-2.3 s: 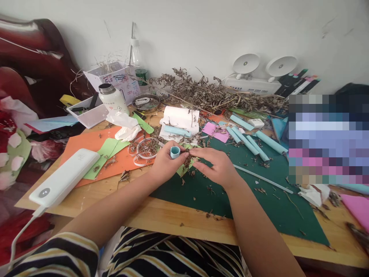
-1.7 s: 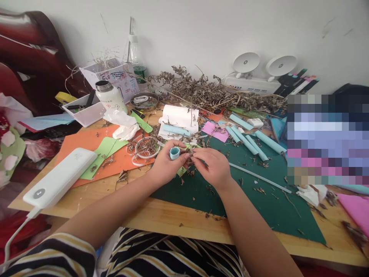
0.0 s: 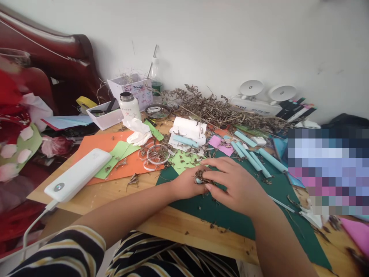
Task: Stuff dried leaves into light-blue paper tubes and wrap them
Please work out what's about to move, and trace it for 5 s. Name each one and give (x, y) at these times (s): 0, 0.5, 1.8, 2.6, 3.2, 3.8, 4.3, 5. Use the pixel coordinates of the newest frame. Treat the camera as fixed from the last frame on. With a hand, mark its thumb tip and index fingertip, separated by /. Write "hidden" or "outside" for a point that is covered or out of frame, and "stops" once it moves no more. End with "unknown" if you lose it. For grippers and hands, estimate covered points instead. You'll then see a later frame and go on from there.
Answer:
light-blue paper tube: (199, 180) (203, 181) (202, 181) (198, 190) (190, 168) (193, 177) stops
bunch of dried leaves: (200, 175) (205, 173) (206, 176) (200, 177) (197, 178) (202, 168) (218, 167) (197, 171)
left hand: (213, 189)/(212, 180) (211, 188)/(216, 178) (211, 188)/(210, 185) (214, 208)/(208, 197) (197, 162)/(198, 170) (199, 164)/(204, 174) (209, 184)/(210, 163) (205, 182)/(210, 173)
right hand: (211, 182)/(204, 183) (207, 175)/(206, 168) (203, 180)/(196, 176) (204, 190)/(205, 191) (204, 185)/(201, 163) (207, 170)/(201, 166) (232, 161)/(233, 160) (211, 181)/(203, 175)

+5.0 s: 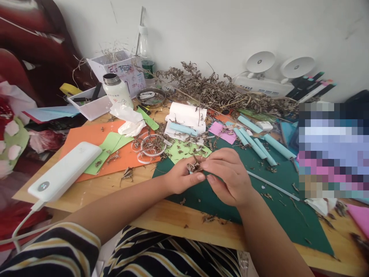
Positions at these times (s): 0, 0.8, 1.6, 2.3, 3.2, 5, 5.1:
left hand: (204, 177)/(210, 165) (205, 176)/(199, 180) (200, 185)/(208, 184) (197, 168)/(198, 172) (195, 170)/(203, 176) (197, 165)/(197, 178) (197, 164)/(198, 178)
right hand: (211, 176)/(201, 170) (200, 173)/(194, 162) (197, 198)/(193, 184) (195, 179)/(199, 165) (203, 186)/(202, 181) unknown

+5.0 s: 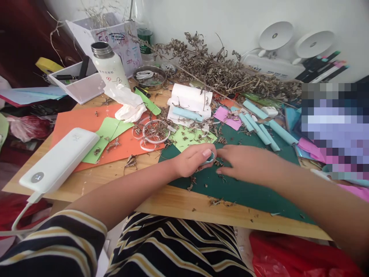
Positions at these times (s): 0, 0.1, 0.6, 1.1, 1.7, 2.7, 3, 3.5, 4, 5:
pinch of dried leaf bits: (219, 162) (219, 162) (217, 166) (215, 169) (212, 151) hidden hidden (203, 148) (206, 152) hidden
left hand: (212, 150)/(208, 164) (212, 149)/(209, 164) (213, 149)/(210, 163) (213, 149)/(211, 163) (203, 148)/(213, 160) (211, 152)/(207, 162) (215, 153)/(207, 162) (214, 153)/(209, 162) (210, 154)/(209, 163) (200, 150)/(208, 163)

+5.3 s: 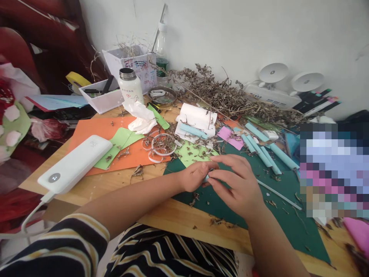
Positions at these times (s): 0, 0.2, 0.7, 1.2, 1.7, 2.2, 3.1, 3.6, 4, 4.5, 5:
small dried leaf sprig: hidden hidden hidden hidden hidden hidden hidden (221, 156) (221, 156) (226, 157) (237, 157)
left hand: (207, 164)/(212, 181) (206, 164)/(212, 180) (206, 164)/(214, 180) (207, 166)/(213, 180) (211, 171)/(216, 183) (208, 166)/(214, 182) (207, 165)/(215, 181) (208, 165)/(214, 181) (210, 165)/(213, 181) stops
right hand: (213, 177)/(211, 179) (216, 173)/(212, 177) (222, 178)/(220, 173) (222, 173)/(217, 174) (205, 188)/(209, 186) (218, 200)/(218, 187) (220, 174)/(222, 180) (223, 179)/(217, 176) (237, 174)/(229, 166) (220, 159)/(225, 150) (232, 158)/(230, 158)

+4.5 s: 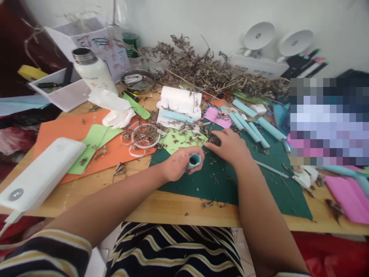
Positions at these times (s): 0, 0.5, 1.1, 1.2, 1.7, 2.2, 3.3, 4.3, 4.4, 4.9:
small dried leaf sprig: (213, 140) (223, 139) hidden hidden hidden hidden hidden hidden hidden hidden
left hand: (186, 152)/(199, 167) (188, 152)/(200, 166) (186, 154)/(201, 166) (186, 155)/(199, 167) (187, 154)/(201, 167) (187, 153)/(200, 167) (197, 152)/(199, 166) (197, 153)/(195, 171) (196, 152)/(196, 170) (192, 153)/(197, 168)
right hand: (207, 143)/(212, 133) (217, 141)/(216, 141) (197, 169)/(193, 168) (195, 172)/(194, 170) (189, 176)/(193, 172) (207, 134)/(203, 129) (203, 158)/(196, 159) (196, 160)/(193, 157) (197, 160)/(194, 160) (204, 170)/(197, 166)

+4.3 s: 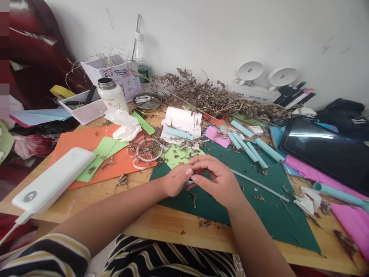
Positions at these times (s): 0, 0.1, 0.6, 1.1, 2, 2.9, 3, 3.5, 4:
left hand: (193, 168)/(192, 185) (192, 168)/(193, 185) (189, 169)/(194, 183) (196, 176)/(193, 182) (195, 174)/(196, 183) (188, 170)/(199, 180) (188, 170)/(201, 179) (187, 168)/(197, 182) (189, 170)/(196, 184)
right hand: (193, 176)/(190, 172) (194, 176)/(191, 176) (199, 185)/(193, 181) (213, 158)/(209, 152) (211, 159)/(209, 161) (193, 184)/(190, 182) (196, 183)/(191, 180) (200, 182)/(195, 178) (176, 192)/(181, 180)

